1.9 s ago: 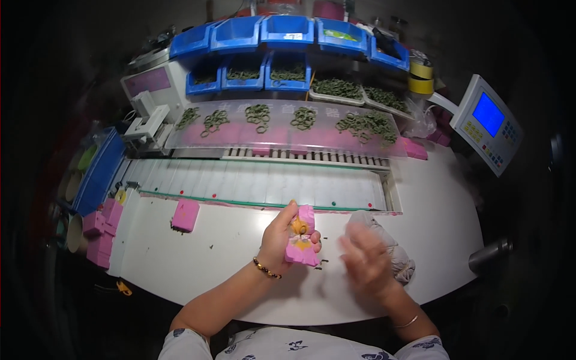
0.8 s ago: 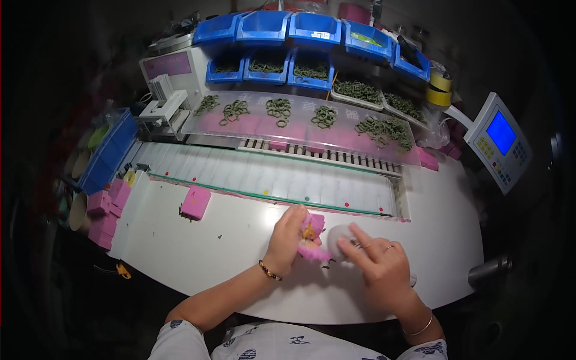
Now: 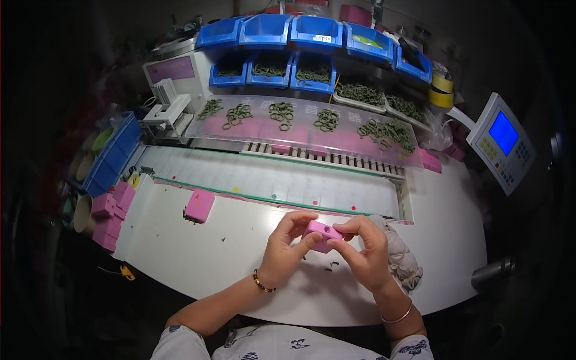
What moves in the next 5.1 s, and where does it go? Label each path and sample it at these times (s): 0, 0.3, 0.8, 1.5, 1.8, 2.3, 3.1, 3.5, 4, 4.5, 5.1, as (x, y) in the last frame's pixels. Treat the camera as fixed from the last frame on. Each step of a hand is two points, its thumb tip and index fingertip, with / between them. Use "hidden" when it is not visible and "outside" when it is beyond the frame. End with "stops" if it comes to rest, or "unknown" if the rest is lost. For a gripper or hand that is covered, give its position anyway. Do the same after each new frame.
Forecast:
small pink rubber mold: (322, 236) (305, 226) (259, 167) (167, 151) stops
small pink rubber mold: (199, 206) (199, 206) (199, 206) (277, 221) (321, 232) (323, 225) (305, 246) (306, 246) (314, 245) (309, 240) (309, 243)
green wax ring casting: hidden hidden hidden hidden hidden hidden (304, 236) (336, 218) (325, 224) (323, 224) (359, 198)
left hand: (319, 235)/(313, 220) (325, 238)/(313, 220) (270, 174)/(258, 164) (289, 241)/(279, 195) (322, 257)/(333, 202) (319, 227)/(317, 193) (302, 209)/(307, 223) (300, 199)/(316, 216) (325, 228)/(324, 225) (323, 230)/(328, 221) (321, 232)/(320, 210)
right hand: (330, 244)/(336, 229) (326, 230)/(330, 214) (324, 231)/(331, 204) (305, 249)/(311, 212) (319, 249)/(326, 215) (327, 234)/(328, 211) (314, 240)/(319, 226) (342, 224)/(351, 220) (331, 232)/(337, 228) (334, 231)/(335, 228) (371, 203)/(373, 202)

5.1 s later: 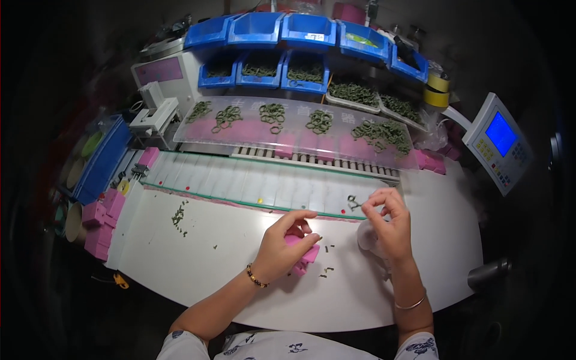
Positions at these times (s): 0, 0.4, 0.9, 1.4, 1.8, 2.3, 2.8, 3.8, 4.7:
small pink rubber mold: (303, 252) (310, 263) (309, 261) (319, 252) (335, 246) (316, 238) (325, 250) (324, 243) (233, 176)
gray cloth powder pouch: (372, 245) (372, 245) (372, 245) (372, 245) (372, 245) (378, 244) (343, 256) (405, 261) (405, 261)
left hand: (315, 239)/(314, 215) (320, 245)/(320, 228) (317, 240)/(318, 228) (304, 219)/(313, 222) (316, 211)/(328, 222) (303, 200)/(315, 215) (310, 212)/(317, 211) (311, 219)/(327, 225) (244, 183)/(229, 172)
right hand: (366, 208)/(369, 207) (415, 129)/(419, 132) (404, 127)/(409, 129) (317, 282)/(311, 265) (327, 263)/(315, 248) (374, 255)/(379, 224) (352, 264)/(338, 243) (353, 253)/(355, 227) (334, 284)/(353, 233)

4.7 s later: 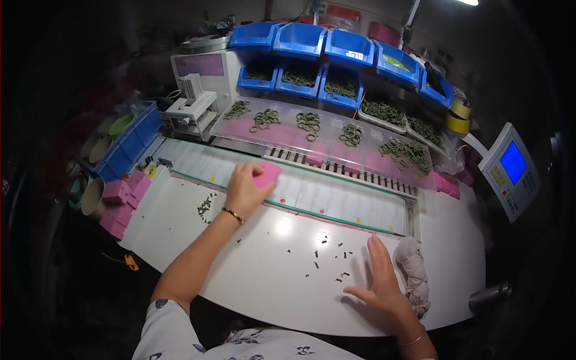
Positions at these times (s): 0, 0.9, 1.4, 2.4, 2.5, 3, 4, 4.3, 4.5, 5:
small pink rubber mold: (265, 175) (221, 148) stops
square pink mold with blue and yellow cavity: hidden hidden hidden hidden hidden hidden (411, 251) (344, 246) stops
square pink mold with red and yellow marks: hidden hidden hidden hidden hidden hidden (394, 243) (313, 233) stops
square pink mold with red and yellow marks: hidden hidden hidden hidden hidden hidden (371, 255) (290, 239) (282, 238) (279, 237)
left hand: (272, 184)/(259, 171) (325, 332)/(336, 310) (248, 235)/(241, 199) (418, 206)/(417, 186) (422, 203)/(421, 183) (434, 205)/(436, 190) (361, 267)/(376, 244) (288, 258)/(298, 230) (275, 257)/(279, 232) (264, 258)/(263, 237)
right hand: (347, 288)/(371, 241) (224, 225)/(229, 192) (416, 214)/(422, 195) (441, 201)/(455, 197) (442, 200)/(455, 196) (444, 185)/(449, 183) (404, 246)/(411, 237) (372, 229)/(372, 223) (389, 200)/(391, 194) (380, 186)/(387, 181)

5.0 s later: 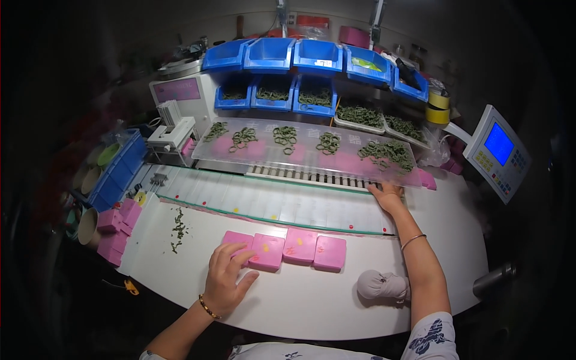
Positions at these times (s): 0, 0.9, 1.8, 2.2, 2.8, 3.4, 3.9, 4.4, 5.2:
square pink mold with blue and yellow cavity: (329, 253) (329, 261) (316, 290) (316, 295) (312, 296) (314, 297) (327, 286) (321, 287) (321, 287)
green wax multi-ring casting: hidden hidden (316, 285) (313, 286) (310, 293) (312, 302) (349, 233) (323, 247) (325, 260)
left hand: (255, 273)/(251, 253) (317, 276)/(316, 243) (309, 268)/(316, 270) (311, 270)/(316, 273) (309, 269)/(316, 272) (309, 265)/(314, 267) (331, 298)/(334, 286) (329, 249)/(331, 249) (329, 264)/(331, 256)
right hand: (367, 188)/(374, 182) (336, 272)/(332, 246) (329, 306)/(327, 300) (318, 302)/(324, 291) (319, 292)/(319, 283) (322, 301)/(322, 295) (362, 231)/(357, 229) (338, 247)/(337, 242) (345, 256)/(345, 267)

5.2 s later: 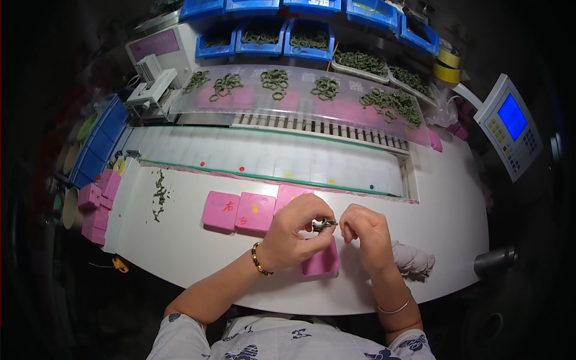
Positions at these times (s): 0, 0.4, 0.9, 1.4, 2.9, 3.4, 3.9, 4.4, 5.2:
gray cloth powder pouch: (409, 260) (409, 260) (409, 260) (409, 260) (409, 260) (382, 263) (342, 272) (360, 240) (389, 222)
green wax multi-ring casting: (323, 224) (326, 220) (347, 195) hidden hidden hidden hidden hidden hidden
left hand: (329, 229)/(331, 220) (325, 226)/(333, 208) (322, 224)/(321, 190) (324, 230)/(325, 211) (310, 295)/(322, 227) (313, 295)/(318, 222) (314, 292)/(314, 222) (313, 296)/(308, 215) (317, 291)/(305, 210)
right hand: (346, 220)/(347, 233) (339, 214)/(338, 220) (360, 198)/(364, 200) (383, 63)/(385, 60) (329, 301)/(322, 292) (394, 270)/(379, 248) (362, 285)/(343, 270) (370, 254)/(352, 232) (388, 240)/(381, 221)

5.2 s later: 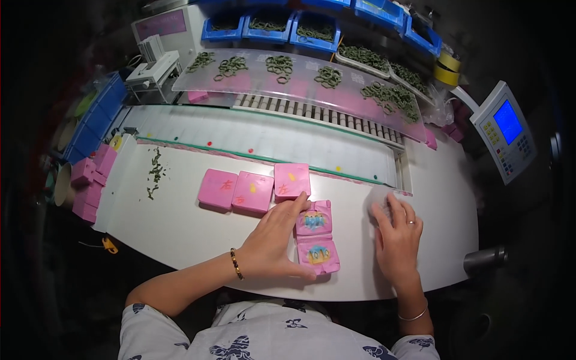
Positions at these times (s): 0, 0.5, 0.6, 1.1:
gray cloth powder pouch: (385, 207) (409, 221) stops
left hand: (311, 276)/(302, 193) (295, 244)/(298, 210) (288, 239)/(301, 220) (286, 240)/(309, 226)
right hand: (382, 228)/(376, 208) (333, 256)/(334, 248) (339, 255)/(341, 242) (348, 252)/(347, 236)

